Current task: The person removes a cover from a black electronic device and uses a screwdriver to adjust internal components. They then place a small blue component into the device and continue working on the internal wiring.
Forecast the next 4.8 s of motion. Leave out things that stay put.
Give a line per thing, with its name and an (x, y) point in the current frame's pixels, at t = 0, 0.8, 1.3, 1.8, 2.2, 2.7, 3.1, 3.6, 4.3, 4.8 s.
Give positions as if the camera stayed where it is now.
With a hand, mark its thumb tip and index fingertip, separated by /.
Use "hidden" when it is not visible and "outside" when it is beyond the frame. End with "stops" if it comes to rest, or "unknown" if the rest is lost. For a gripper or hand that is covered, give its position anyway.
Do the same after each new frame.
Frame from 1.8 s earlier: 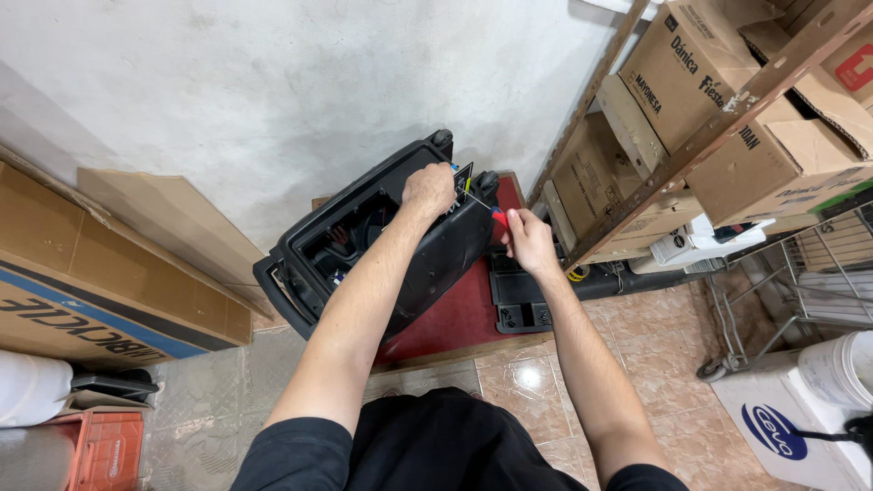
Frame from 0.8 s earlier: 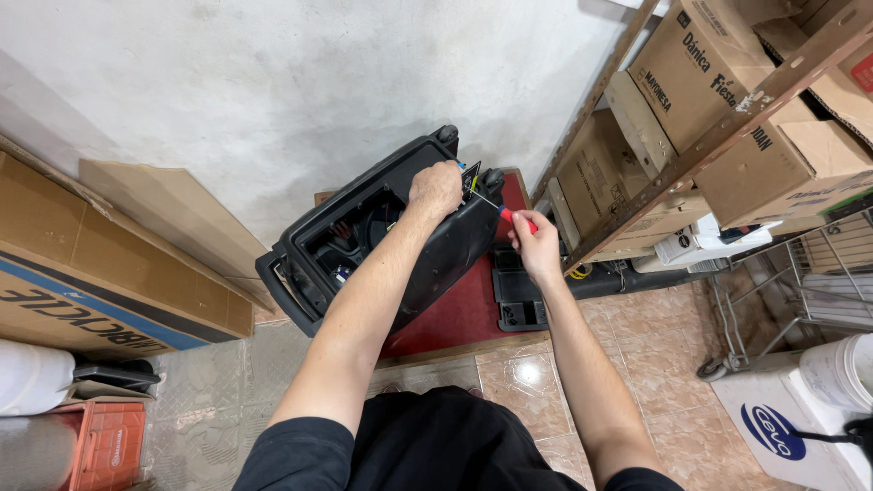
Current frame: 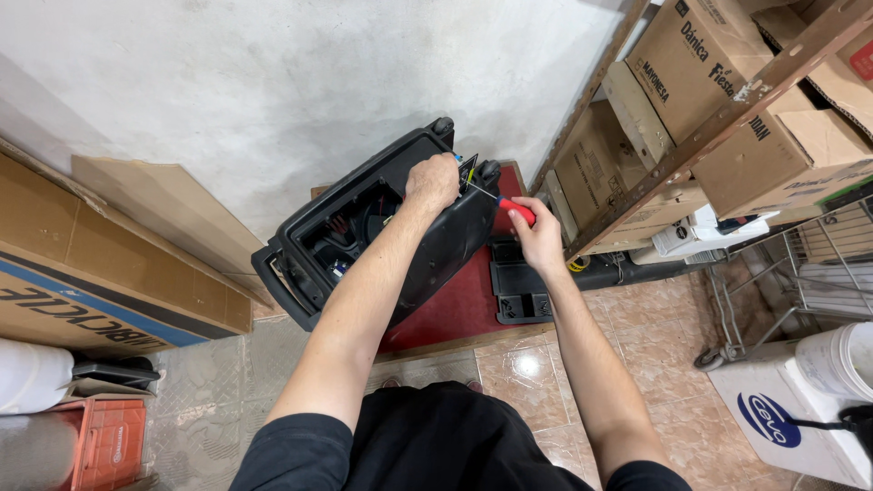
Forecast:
right hand: (513, 211)/(513, 199) (508, 212)/(507, 197) (530, 201)/(512, 215) (509, 214)/(507, 199) (525, 199)/(513, 211) (508, 213)/(507, 203) (530, 197)/(517, 213) (512, 213)/(511, 201) (509, 217)/(513, 202) (525, 200)/(507, 220)

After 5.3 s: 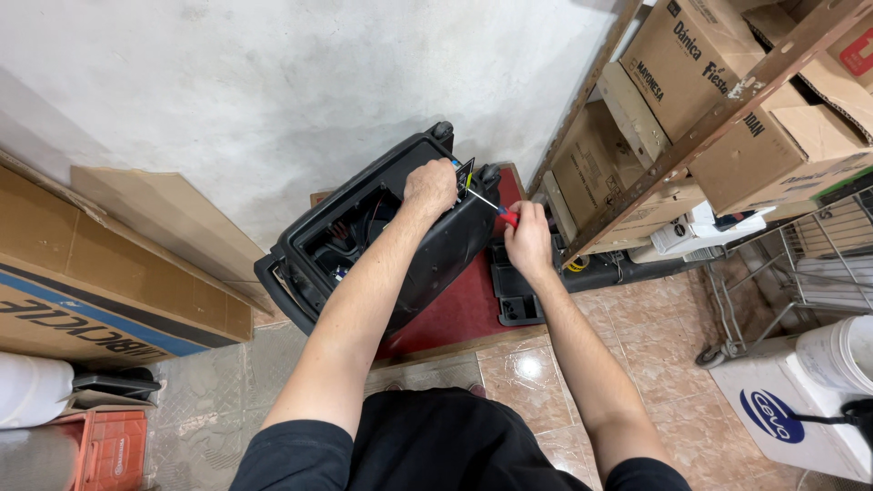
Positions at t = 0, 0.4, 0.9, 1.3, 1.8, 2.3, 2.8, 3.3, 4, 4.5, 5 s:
red-handled screwdriver: (503, 213) (493, 185) (487, 178) (479, 177) (483, 172) (480, 175) (500, 190) (536, 248) (529, 219) (493, 192) (494, 179)
black panel with green circuit board: (461, 177) (462, 176) (463, 171) (461, 172) (460, 170) (458, 172) (457, 176) (460, 180) (388, 189) (397, 205) (399, 197)
blue battery pack: (456, 164) (457, 164) (457, 164) (454, 166) (455, 162) (454, 162) (451, 163) (453, 167) (445, 161) (453, 183) (453, 177)
left hand: (449, 187)/(442, 178) (447, 189)/(442, 176) (449, 182)/(442, 176) (451, 192)/(439, 177) (448, 189)/(439, 174) (446, 184)/(439, 174) (443, 180)/(439, 174) (449, 193)/(439, 177) (431, 165)/(432, 147) (452, 198)/(447, 174) (444, 187)/(448, 171)
right hand: (509, 226)/(514, 210) (473, 183)/(465, 195) (460, 182)/(460, 187) (460, 187)/(464, 186) (459, 189)/(462, 185) (459, 183)/(458, 186) (482, 199)/(485, 194) (521, 251)/(521, 257) (513, 224)/(512, 226) (476, 198)/(475, 198) (469, 185)/(476, 172)

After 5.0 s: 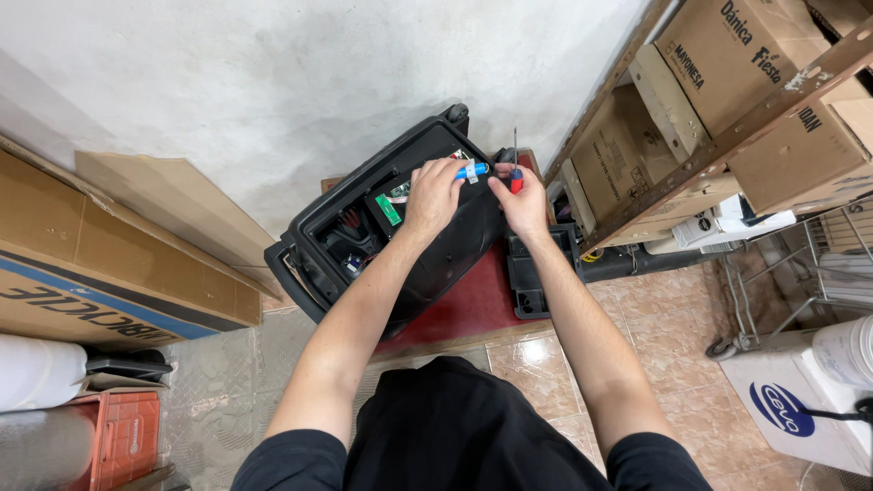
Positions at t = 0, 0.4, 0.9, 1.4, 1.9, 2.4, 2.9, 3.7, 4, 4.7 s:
red-handled screwdriver: (516, 173) (500, 192) (508, 184) (510, 176) (518, 176) (526, 186) (570, 221) (593, 233) stops
blue battery pack: (472, 170) (484, 188) (481, 188) (480, 180) (485, 182) (492, 193) (534, 228) (560, 241) stops
left hand: (462, 181)/(467, 163) (475, 192)/(483, 176) (456, 198)/(454, 191) (458, 194)/(456, 188) (439, 174)/(445, 166) (478, 192)/(479, 184) (518, 218)/(519, 212) (540, 230)/(542, 230) (538, 230)/(541, 228) (556, 227)/(548, 216)
right hand: (489, 180)/(496, 165) (477, 200)/(484, 173) (485, 188)/(497, 188) (485, 177)/(493, 185) (496, 174)/(498, 188) (500, 184)/(503, 197) (545, 222)/(547, 231) (567, 238)/(568, 236) (566, 240)/(565, 238) (571, 234)/(572, 233)

